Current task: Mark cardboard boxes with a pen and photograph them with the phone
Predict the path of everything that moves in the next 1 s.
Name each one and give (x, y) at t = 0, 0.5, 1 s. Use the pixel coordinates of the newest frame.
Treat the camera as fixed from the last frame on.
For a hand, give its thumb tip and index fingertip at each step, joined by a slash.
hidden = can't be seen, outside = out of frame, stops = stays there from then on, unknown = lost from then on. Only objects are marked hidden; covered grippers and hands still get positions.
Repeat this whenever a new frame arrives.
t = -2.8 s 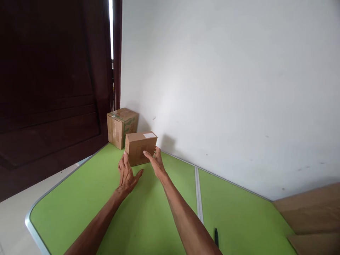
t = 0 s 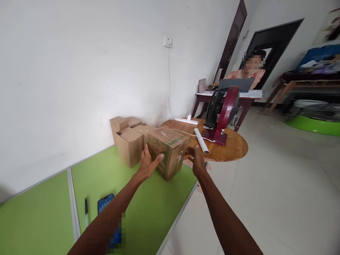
green-printed coconut cardboard box: (167, 151) (161, 162) (153, 172)
left hand: (163, 153)/(146, 145) (143, 160)/(137, 152) (158, 207)/(121, 172)
right hand: (198, 143)/(185, 147) (194, 155)/(179, 157) (173, 171)/(166, 171)

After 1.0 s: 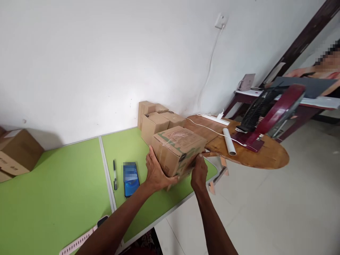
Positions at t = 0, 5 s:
green-printed coconut cardboard box: (178, 151) outside
right hand: (201, 152)/(189, 154) outside

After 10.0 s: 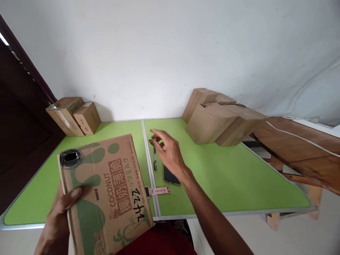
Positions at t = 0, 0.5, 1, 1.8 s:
green-printed coconut cardboard box: hidden (121, 189) (142, 188) (141, 192)
black pen: (155, 159) (151, 155) (170, 177) (161, 190)
right hand: (152, 143)/(147, 136) (155, 148)/(156, 153) (163, 169)/(152, 160) (144, 184)/(133, 177)

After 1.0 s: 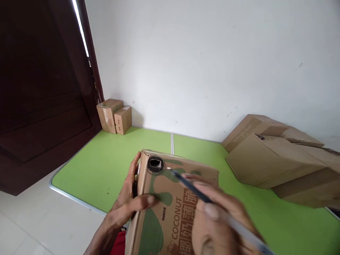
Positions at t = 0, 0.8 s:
black pen: (218, 210) (201, 219)
left hand: (152, 195)/(138, 152) (156, 203)/(143, 153)
right hand: (213, 198)/(200, 182) (182, 203)/(175, 191)

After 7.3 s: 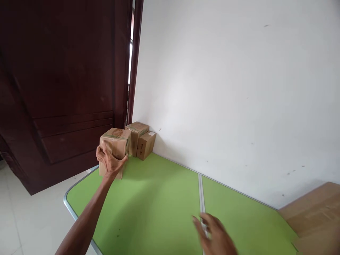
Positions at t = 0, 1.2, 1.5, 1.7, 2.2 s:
green-printed coconut cardboard box: (115, 149) (130, 144) (141, 151) (141, 151) hidden
black pen: (205, 227) (228, 254) stops
plain cardboard box with corner hole: (319, 246) (319, 246) (319, 246) (319, 246) outside
left hand: (125, 155)/(101, 141) (136, 158)/(124, 152) (174, 174)/(161, 161) (260, 212)/(232, 187) outside/(324, 218)
right hand: (194, 218)/(194, 215) (165, 187)/(161, 180) outside outside outside

